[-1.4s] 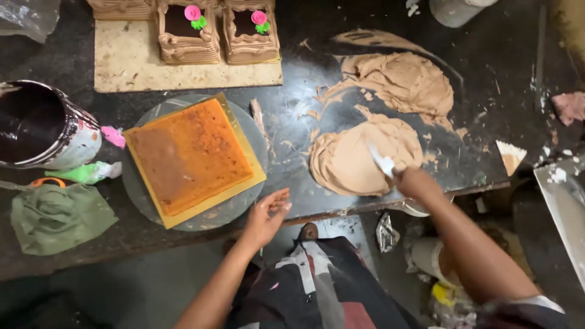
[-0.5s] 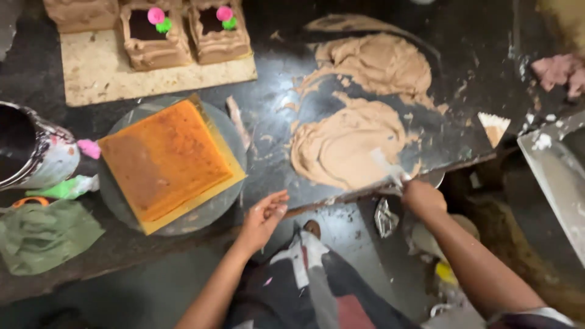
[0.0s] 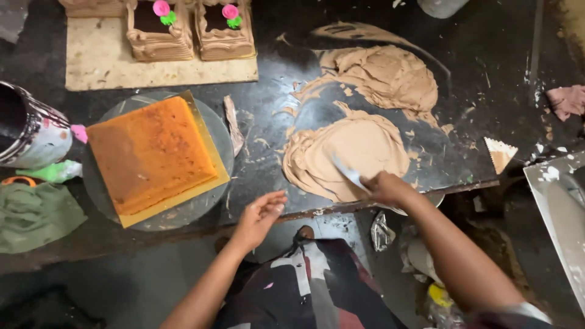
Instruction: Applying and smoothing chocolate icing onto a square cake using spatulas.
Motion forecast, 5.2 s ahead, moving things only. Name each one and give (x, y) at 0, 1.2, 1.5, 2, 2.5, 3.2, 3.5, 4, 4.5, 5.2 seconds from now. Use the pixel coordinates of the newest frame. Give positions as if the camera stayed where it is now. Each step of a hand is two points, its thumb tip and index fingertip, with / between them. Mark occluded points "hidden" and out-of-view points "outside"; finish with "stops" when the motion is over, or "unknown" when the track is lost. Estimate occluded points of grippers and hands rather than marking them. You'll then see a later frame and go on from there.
long metal icing spatula with black handle: (356, 179) (355, 170) (343, 161) (306, 214) (357, 185) (307, 204) (327, 170) (332, 165) (290, 227) (334, 183)
left hand: (278, 207)/(281, 193) (247, 209)/(253, 196) (244, 210)/(248, 197) (236, 210)/(240, 196) (246, 209)/(251, 197) (248, 208)/(253, 197) (242, 210)/(248, 199) (237, 213)/(243, 202) (230, 213)/(236, 202) (232, 214)/(238, 204)
right hand: (365, 196)/(369, 187) (370, 189)/(359, 172) (342, 176)/(340, 176) (311, 225)/(307, 227) (377, 204)/(364, 184) (314, 211)/(313, 217) (342, 185)/(343, 177) (329, 178)/(333, 182) (295, 233)/(295, 237) (340, 209)/(344, 184)

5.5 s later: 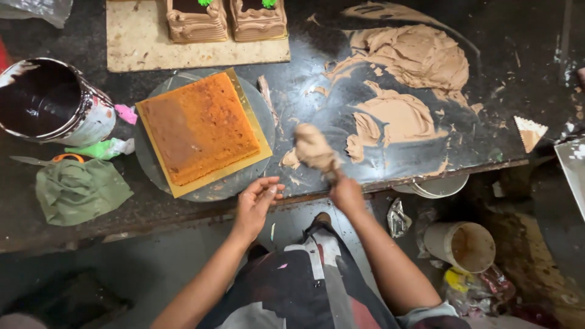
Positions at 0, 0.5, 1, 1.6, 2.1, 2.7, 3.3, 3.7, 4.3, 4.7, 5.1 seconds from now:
long metal icing spatula with black handle: (329, 166) (339, 200) (365, 182) (327, 207) (334, 193) (284, 127) (446, 214) (335, 140) (330, 152) (318, 140) (369, 186)
left hand: (273, 188)/(278, 180) (260, 188)/(264, 179) (258, 188)/(264, 180) (190, 183)/(165, 170) (164, 186)/(140, 169) (194, 219)/(195, 195) (356, 237)/(346, 224) (310, 181)/(302, 191) (300, 185)/(291, 192) (284, 186)/(275, 187) (298, 222)/(293, 209)
right hand: (338, 183)/(336, 166) (354, 218)/(344, 198) (373, 211)/(378, 185) (330, 218)/(331, 196) (347, 208)/(335, 183) (293, 173)/(294, 143) (568, 198)/(553, 186) (385, 156)/(389, 148) (336, 165)/(340, 122) (309, 184)/(307, 157) (392, 164)/(392, 159)

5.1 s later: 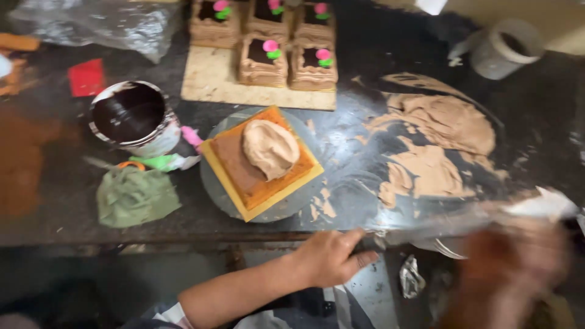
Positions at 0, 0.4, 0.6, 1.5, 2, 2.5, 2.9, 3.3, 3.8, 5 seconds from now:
long metal icing spatula with black handle: (439, 227) (347, 179) (368, 162) (322, 184) (343, 155) (305, 197) (337, 164) (345, 182) (342, 162) (337, 173)
square sponge cake on gold board: (261, 160) (261, 160) (261, 160) (273, 165) (262, 164) (264, 164) (270, 161) (268, 163) (272, 161) (268, 158)
round grey cake turntable: (261, 165) (261, 165) (261, 165) (274, 168) (265, 169) (266, 168) (269, 165) stops
left hand: (369, 253)/(358, 241) (326, 224)/(324, 215) (340, 224)/(332, 220) (257, 215)/(255, 204) (239, 230)/(235, 230) (263, 235)/(260, 220) (248, 227)/(245, 220) (260, 237)/(255, 219) (272, 247)/(271, 229) (248, 220)/(247, 207)
right hand: (432, 211)/(431, 206) (396, 193)/(396, 182) (348, 188)/(348, 178) (347, 213)/(344, 208) (353, 178)/(359, 175) (321, 222)/(322, 216) (351, 182)/(350, 177) (358, 208)/(361, 203) (350, 188)/(356, 183) (348, 196)/(352, 186)

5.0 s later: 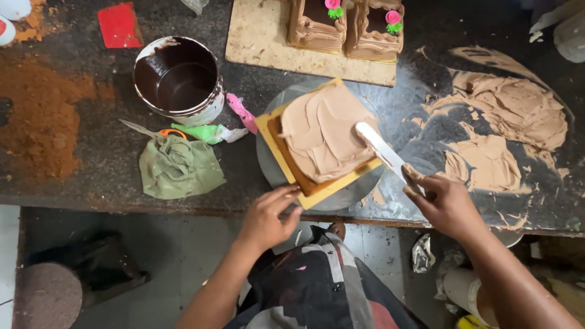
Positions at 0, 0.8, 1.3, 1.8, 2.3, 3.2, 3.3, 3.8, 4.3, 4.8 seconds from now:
long metal icing spatula with black handle: (397, 164) (385, 169) (400, 142) (395, 177) (392, 161) (381, 158) (406, 139) (376, 166) (405, 150) (355, 177)
left hand: (297, 207)/(297, 192) (293, 206)/(293, 195) (327, 239)/(336, 210) (296, 205)/(298, 193) (326, 235)/(338, 209) (321, 225)/(329, 201) (317, 219)/(326, 206) (299, 204)/(302, 190) (291, 206)/(300, 197) (298, 210)/(308, 196)
right hand: (407, 192)/(411, 180) (400, 198)/(399, 186) (402, 172)/(409, 172) (407, 207)/(412, 200) (396, 188)/(399, 185) (389, 176)/(390, 175) (409, 165)/(412, 162) (383, 190)/(384, 178) (407, 178)/(414, 174) (369, 204)/(369, 194)

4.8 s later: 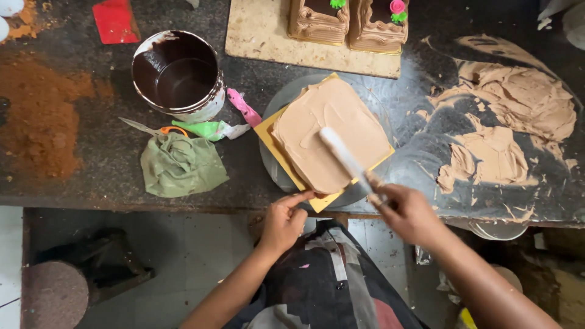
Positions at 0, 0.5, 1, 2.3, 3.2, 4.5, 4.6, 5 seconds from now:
long metal icing spatula with black handle: (358, 174) (400, 161) (323, 192) (474, 172) (453, 165) (388, 212) (397, 221) (567, 285)
square sponge cake on gold board: (326, 140) (329, 140) (328, 140) (315, 125) stops
round grey cake turntable: (324, 143) (324, 143) (321, 144) (311, 129) stops
left hand: (301, 207)/(311, 193) (276, 195)/(274, 185) (257, 197)/(275, 193) (436, 210)/(424, 212) (382, 183)/(379, 175) (358, 235)/(354, 227) (374, 244)/(365, 231) (463, 282)/(447, 260)
right hand: (373, 201)/(373, 190) (405, 188)/(413, 183) (340, 218)/(336, 206) (466, 176)/(465, 168) (454, 176)/(454, 165) (388, 214)/(384, 214) (406, 206)/(399, 198) (535, 196)/(534, 204)

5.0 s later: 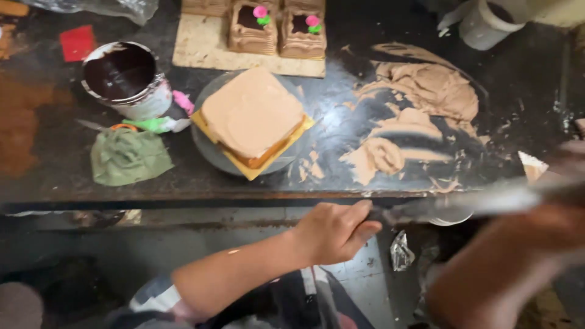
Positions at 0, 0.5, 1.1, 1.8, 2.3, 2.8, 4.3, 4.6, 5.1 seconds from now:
long metal icing spatula with black handle: (452, 207) (370, 168) (396, 179) (326, 155) (299, 83) (238, 67) (243, 70) (255, 89) (236, 55)
square sponge cake on gold board: (252, 117) (252, 117) (252, 117) (265, 112) (270, 117) (269, 118) (279, 118) (274, 116) (273, 114)
round grey cake turntable: (251, 122) (251, 122) (251, 122) (263, 117) (268, 120) (267, 119) (275, 120) stops
left hand: (373, 223)/(363, 209) (351, 191)/(352, 204) (290, 183)/(279, 176) (266, 162)/(217, 142) (258, 166)/(216, 133) (255, 163)/(214, 130) (253, 170)/(220, 128) stops
right hand: (444, 153)/(446, 160) (394, 161)/(385, 148) (409, 191)/(406, 187) (340, 167)/(344, 179) (299, 97)/(307, 94) (227, 93)/(232, 92) (236, 89)/(239, 88) (247, 94)/(251, 94) (237, 76)/(237, 71)

